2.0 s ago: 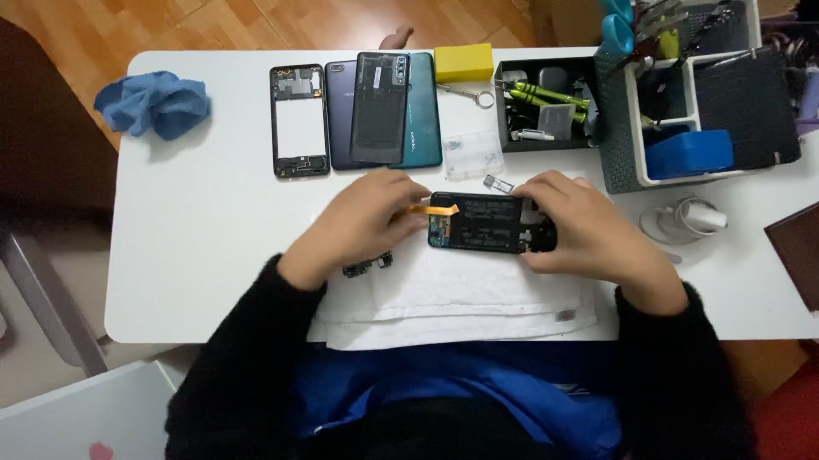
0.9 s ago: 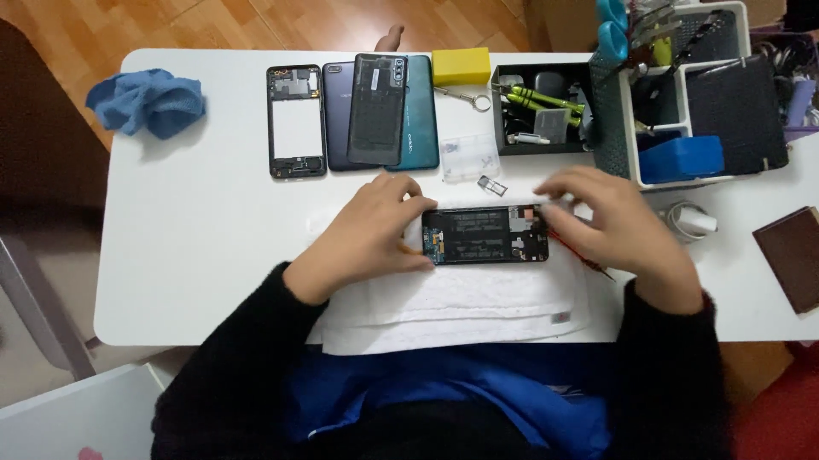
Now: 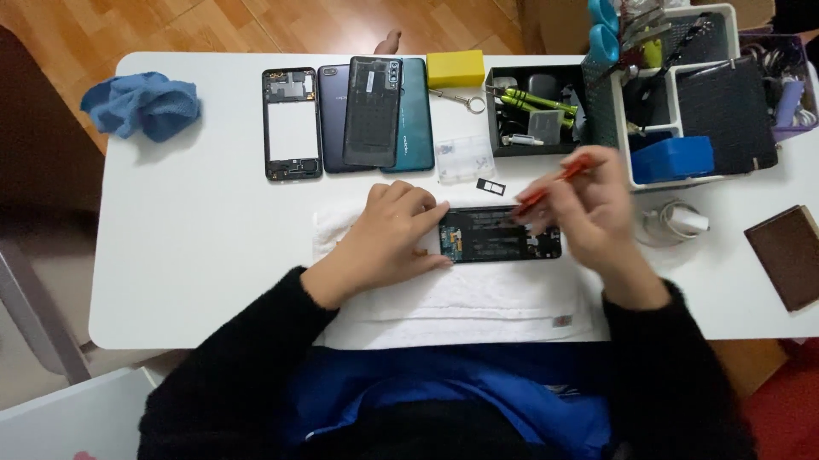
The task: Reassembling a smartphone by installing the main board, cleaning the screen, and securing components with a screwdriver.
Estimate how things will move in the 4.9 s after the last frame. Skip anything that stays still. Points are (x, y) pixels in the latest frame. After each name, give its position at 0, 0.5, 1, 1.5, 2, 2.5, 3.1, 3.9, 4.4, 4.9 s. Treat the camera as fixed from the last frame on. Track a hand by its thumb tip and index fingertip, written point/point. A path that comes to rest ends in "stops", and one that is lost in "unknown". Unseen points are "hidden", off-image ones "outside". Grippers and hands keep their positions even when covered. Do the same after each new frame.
opened black phone chassis: (499, 235) (473, 264) stops
red precision screwdriver: (548, 188) (507, 190) (508, 190) (472, 200) hidden hidden hidden hidden hidden hidden
left hand: (445, 261)/(446, 206) (448, 258)/(451, 212) (449, 258)/(451, 212) (466, 224)/(487, 197) (479, 217)/(466, 218) (483, 236)/(490, 220) (472, 235)/(466, 227) (482, 244)/(471, 218) (472, 237)/(486, 224) (473, 241)/(479, 227)
right hand: (553, 187)/(562, 160) (512, 186)/(519, 169) (514, 187)/(520, 168) (463, 206)/(475, 203) (455, 202)/(474, 208) (461, 204)/(485, 210) (465, 222)/(476, 220) (471, 223)/(453, 166) stops

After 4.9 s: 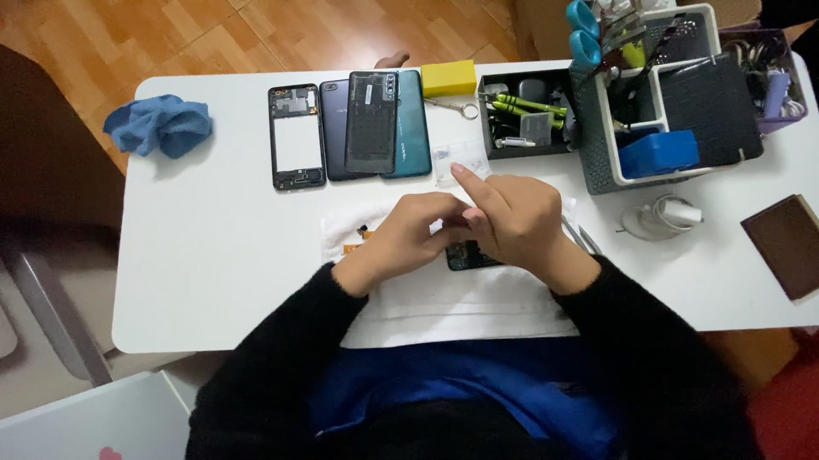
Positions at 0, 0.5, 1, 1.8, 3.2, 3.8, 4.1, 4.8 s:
right hand: (469, 214)/(452, 163) (473, 226)/(452, 171) (473, 225)/(450, 172) (467, 230)/(439, 181) (476, 231)/(447, 178) (470, 233)/(445, 179) (476, 227)/(449, 175) (473, 224)/(450, 174)

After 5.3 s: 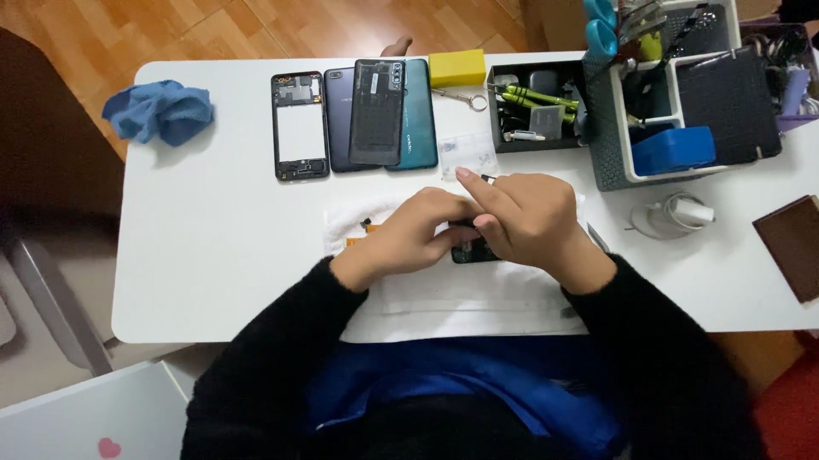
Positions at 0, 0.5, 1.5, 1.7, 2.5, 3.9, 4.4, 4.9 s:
red precision screwdriver: hidden hidden hidden hidden (519, 197) (511, 290) stops
small silver cylindrical tool: (527, 135) (527, 135) (527, 135) (527, 135) (527, 135) (527, 135) (519, 149) (511, 163)
left hand: (479, 235)/(488, 230) (479, 238)/(482, 225) (484, 234)/(484, 221) (482, 232)/(482, 220) (462, 195)/(473, 193) (407, 171)/(412, 163) (415, 180)/(419, 173) (416, 182)/(421, 176)
right hand: (484, 222)/(457, 169) (477, 223)/(456, 173) (480, 228)/(456, 170) (480, 225)/(455, 168) (537, 180)/(514, 130) (526, 140)/(525, 125) (512, 137)/(522, 134) (518, 141)/(517, 136)

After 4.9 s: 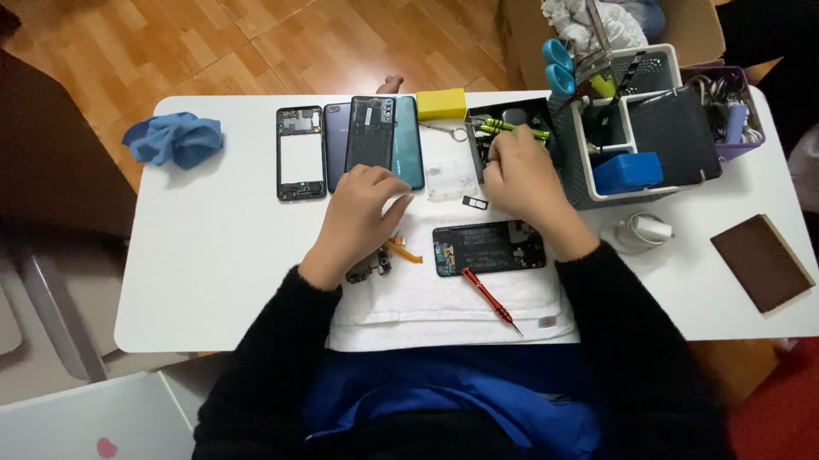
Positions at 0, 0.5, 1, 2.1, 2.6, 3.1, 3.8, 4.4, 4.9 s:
small silver cylindrical tool: (483, 181) (477, 192) (457, 241) (453, 246) (450, 247) (450, 253) (450, 245) (461, 232) (463, 229)
left hand: (403, 199)/(407, 194) (402, 198)/(408, 192) (404, 200)/(409, 194) (407, 205)/(411, 197) (407, 206)/(412, 197) (439, 259)/(439, 226) (437, 261)/(436, 229) (447, 257)/(447, 253) (447, 250)/(445, 245)
right hand: (493, 165)/(493, 161) (481, 189)/(471, 187) (463, 245)/(454, 237) (458, 245)/(448, 235) (457, 247)/(449, 242) (459, 261)/(456, 251) (461, 248)/(457, 243) (472, 237)/(473, 229) (471, 236)/(471, 230)

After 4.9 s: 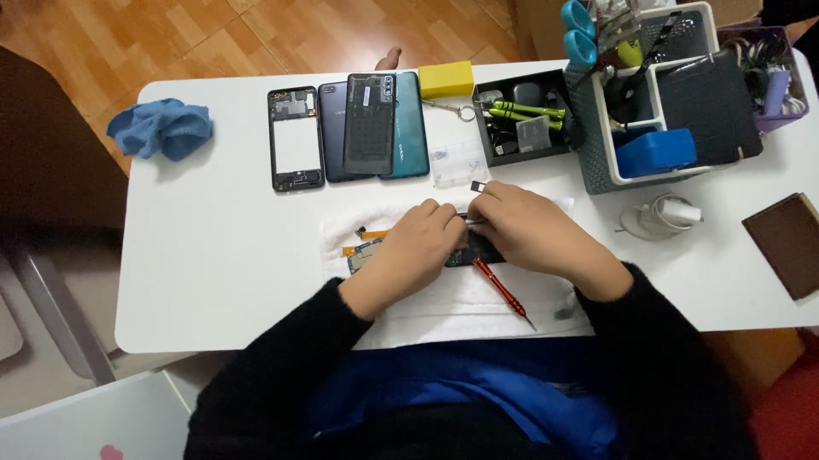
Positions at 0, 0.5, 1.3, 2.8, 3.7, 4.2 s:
left hand: (454, 241)/(451, 235) (455, 238)/(449, 233) (454, 237)/(445, 245) (456, 241)/(462, 237) (461, 237)/(448, 246) (466, 230)/(464, 222)

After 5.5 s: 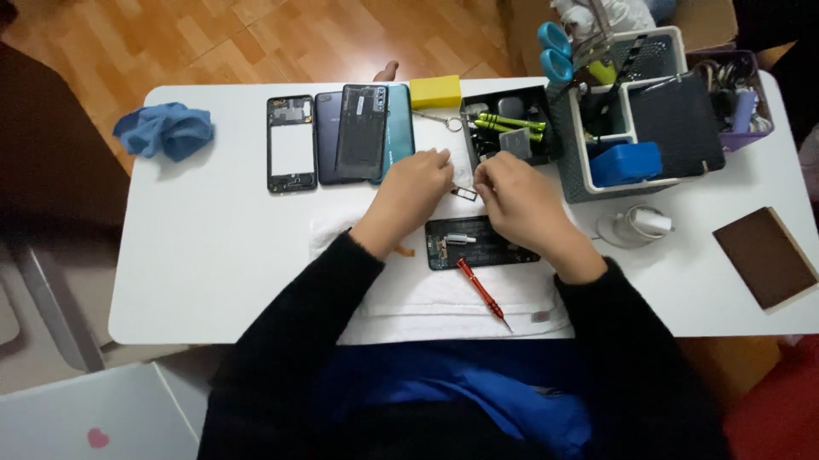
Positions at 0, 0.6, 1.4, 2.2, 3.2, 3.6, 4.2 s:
red precision screwdriver: (482, 291) (482, 291) (485, 278) (463, 215) (488, 189) (462, 212) (460, 212)
small silver cylindrical tool: (458, 239) (458, 239) (458, 239) (450, 251) (415, 213) (407, 205) hidden
left hand: (441, 180)/(450, 172) (426, 164)/(441, 160) (433, 165)/(442, 165) (435, 169)/(442, 169) (420, 224)/(426, 207) (404, 215)/(412, 203) (418, 204)/(423, 200)
right hand: (481, 186)/(482, 187) (451, 177)/(453, 177) (473, 272)/(482, 263) (458, 209)/(455, 206) (487, 180)/(487, 178) (457, 206)/(458, 201) (456, 206)/(456, 202)

